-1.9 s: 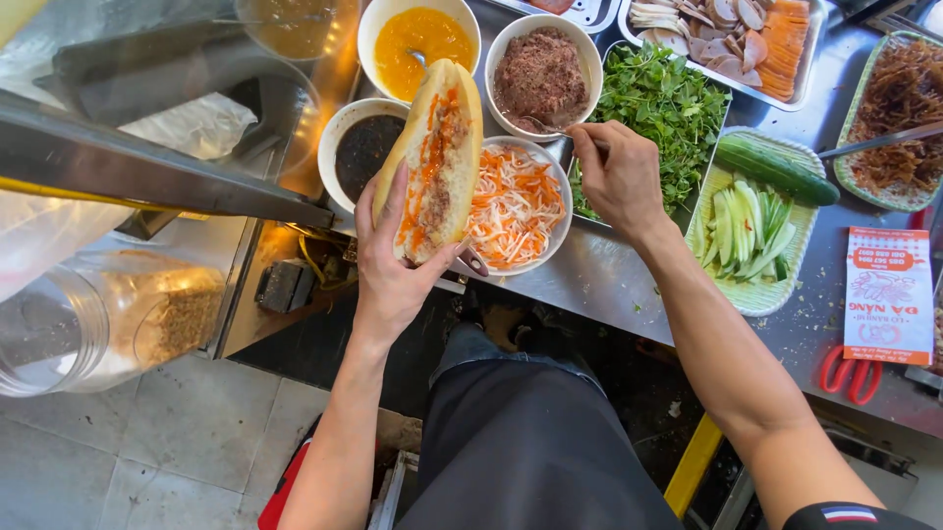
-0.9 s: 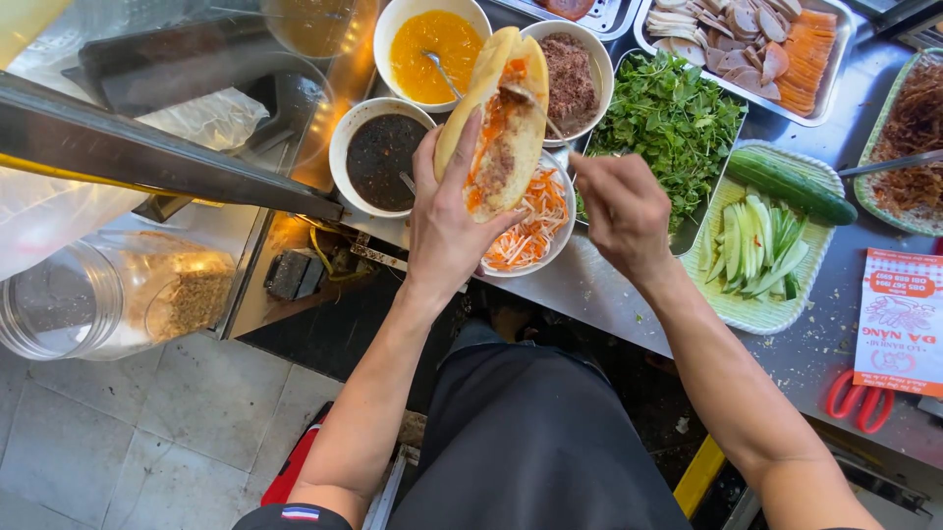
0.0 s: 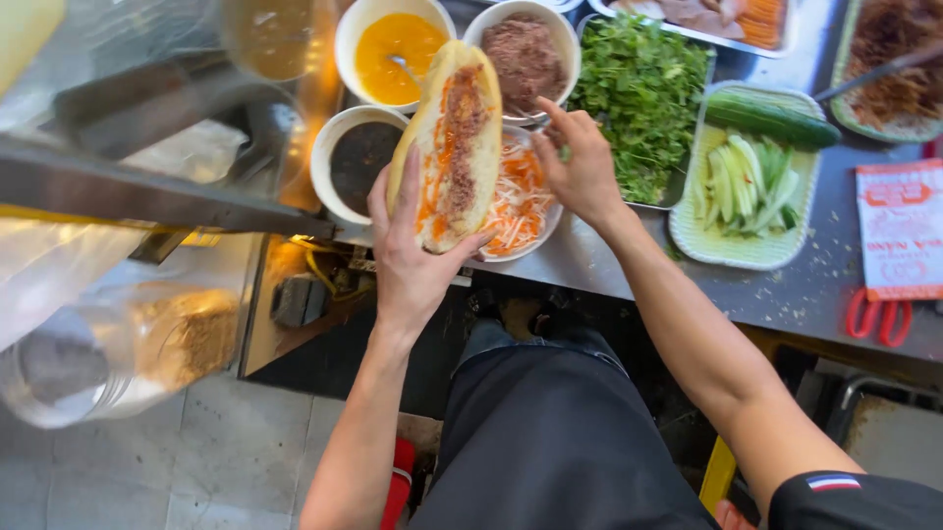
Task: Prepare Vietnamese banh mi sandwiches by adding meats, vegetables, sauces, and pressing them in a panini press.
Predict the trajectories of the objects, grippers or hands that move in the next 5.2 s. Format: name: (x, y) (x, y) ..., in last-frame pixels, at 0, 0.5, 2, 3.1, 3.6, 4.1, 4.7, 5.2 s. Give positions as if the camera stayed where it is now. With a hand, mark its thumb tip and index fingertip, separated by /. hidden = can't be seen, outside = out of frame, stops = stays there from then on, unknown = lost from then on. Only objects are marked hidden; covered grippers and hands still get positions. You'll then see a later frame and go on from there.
split baguette: (449, 147) (757, 190) (624, 157) (585, 163) (698, 162) (696, 189) (734, 196) (718, 192)
metal tongs: hidden outside (752, 217) (726, 208) (787, 218) (825, 223) (805, 251) (807, 250)
bunch of green herbs: hidden hidden (668, 161) (594, 144) (696, 161) (703, 184) (729, 207) (715, 198)
cucumber strip: hidden hidden hidden hidden hidden (789, 194) (761, 172) (768, 177)
left hand: (487, 241)/(412, 145) (727, 267)/(730, 179) (645, 236)/(598, 156) (610, 232)/(558, 165) (696, 250)/(666, 173) (691, 266)/(662, 187) (731, 275)/(705, 192) (715, 271)/(693, 189)
right hand: (545, 134)/(547, 104) outside (765, 262)/(787, 226) (746, 248)/(756, 214) (793, 281)/(827, 239) (830, 252)/(856, 229) (816, 293)/(826, 266) (808, 297)/(832, 267)

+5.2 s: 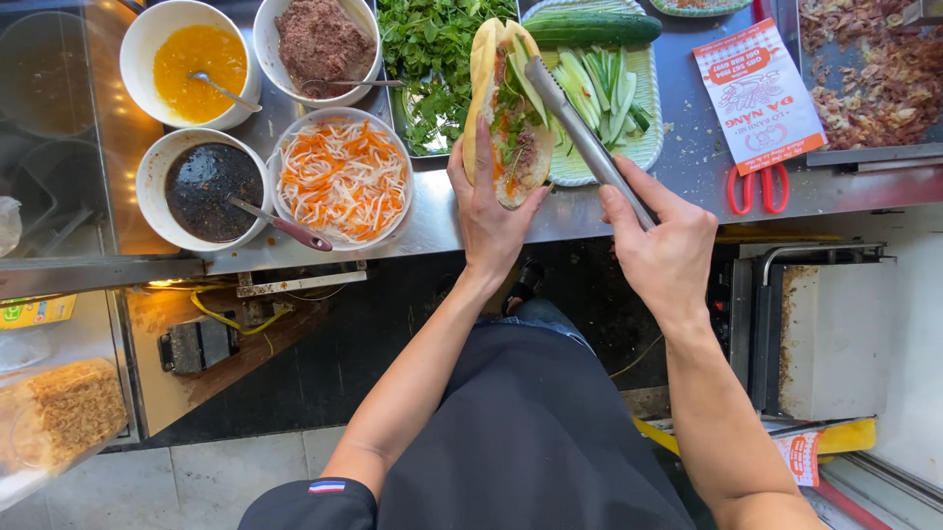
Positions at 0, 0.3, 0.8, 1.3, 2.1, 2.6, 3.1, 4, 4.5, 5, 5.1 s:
split baguette: (510, 113) (479, 96) (400, 58) (224, 81) (125, 23) (144, 35) outside outside outside (148, 40) (139, 42)
metal tongs: (589, 144) (539, 175) outside outside outside outside outside outside outside outside outside
bunch of green herbs: (510, 121) (474, 87) (396, 45) (216, 69) (135, 14) (138, 31) (220, 17) (281, 3) hidden hidden hidden
cucumber strip: (529, 84) (492, 64) (408, 27) (226, 49) (194, 28) (176, 16) outside outside outside (185, 25) (175, 28)
cucumber strip: hidden (479, 128) (405, 98) (241, 121) (151, 54) (167, 68) (243, 29) (307, 31) hidden hidden hidden
orange-edged pork slice: hidden hidden hidden hidden hidden outside outside outside (245, 10) (157, 46) (146, 49)
white pork roll slice: hidden hidden hidden hidden hidden hidden hidden hidden (248, 43) (180, 89) (169, 90)
left hand: (548, 192)/(475, 118) (530, 173)/(436, 102) (462, 136)/(348, 65) (322, 153)/(162, 98) (242, 89)/(68, 36) (251, 98)/(81, 46) (313, 61)/outside (369, 62)/outside (320, 73)/outside (258, 110)/(77, 53) (249, 108)/(66, 55)
right hand: (603, 190)/(619, 154) (568, 219)/(579, 186) (575, 26)/outside outside (241, 10)/outside outside outside outside outside outside outside

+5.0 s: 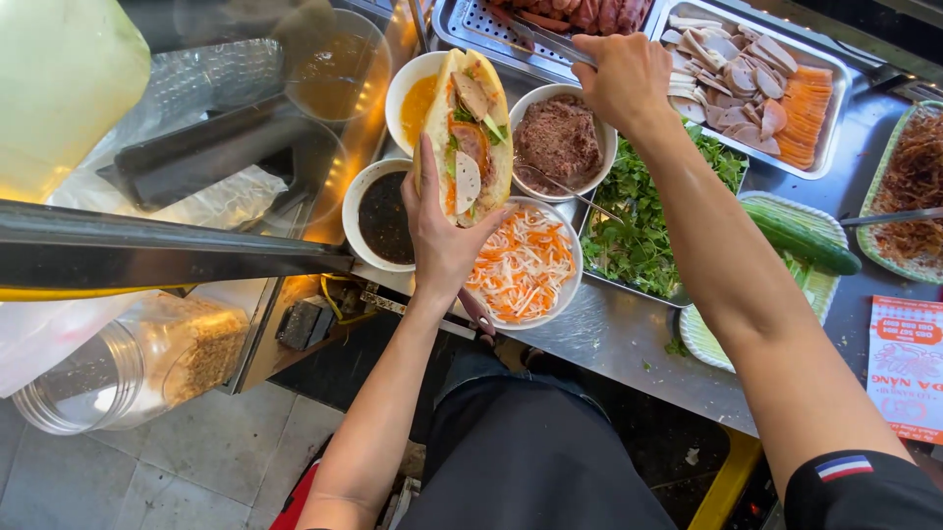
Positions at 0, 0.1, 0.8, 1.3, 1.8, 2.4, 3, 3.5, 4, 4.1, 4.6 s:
split baguette: (467, 137) (458, 134) (438, 123) (447, 118) (651, 193) outside outside outside outside outside outside
metal tongs: (554, 41) (554, 49) (567, 42) (577, 88) (809, 262) outside outside outside outside outside outside
cucumber strip: (491, 127) (480, 123) (462, 108) (471, 108) (685, 192) outside outside outside outside outside hidden
brown pork slice: (470, 96) (459, 92) (444, 85) (455, 80) (686, 156) outside hidden hidden hidden hidden hidden
orange-edged pork slice: (470, 144) (459, 141) (454, 140) (463, 138) (652, 216) outside hidden hidden hidden hidden hidden
white pork roll slice: (466, 181) (455, 176) (443, 168) (449, 162) (622, 238) outside outside outside outside outside outside
red sausage strip: (508, 21) (509, 31) (435, 97) (446, 93) (656, 156) outside outside outside outside outside outside
red sausage strip: hidden hidden (537, 22) (490, 79) (617, 217) outside outside outside outside outside outside
left hand: (507, 215)/(417, 132) (500, 209)/(407, 128) (487, 198)/(387, 124) (495, 196)/(402, 113) (644, 287)/(609, 174) outside outside outside outside outside outside
right hand: (577, 70)/(576, 40) (580, 73)/(582, 45) (582, 77)/(586, 41) (620, 123)/(624, 86) (812, 335)/(840, 299) outside outside outside outside outside outside

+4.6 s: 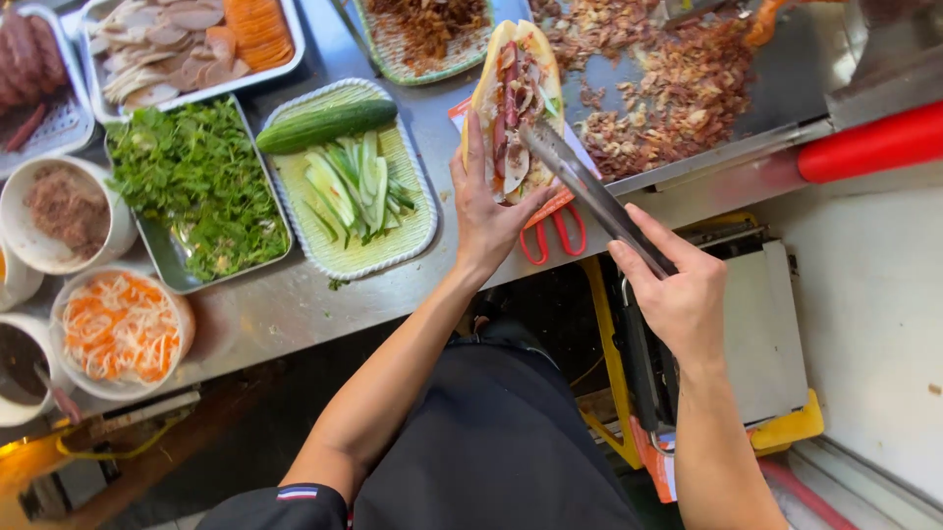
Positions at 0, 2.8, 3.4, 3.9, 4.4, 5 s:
split baguette: (514, 112) outside outside outside (55, 317) (298, 162)
metal tongs: (597, 199) hidden outside outside (204, 263) (408, 4)
white pork roll slice: (516, 168) outside outside hidden hidden hidden
clump of shaved roast meat: (520, 85) outside outside outside (16, 274) (276, 116)
clump of pale shredded chicken: hidden hidden outside outside (63, 318) (305, 163)
left hand: (549, 191)/(461, 109) outside (3, 399)/outside (35, 423)/outside (153, 370)/outside (362, 234)/(237, 179)
right hand: (618, 244)/(637, 204) outside outside (20, 445)/outside (242, 320)/(256, 274) (422, 36)/(437, 14)

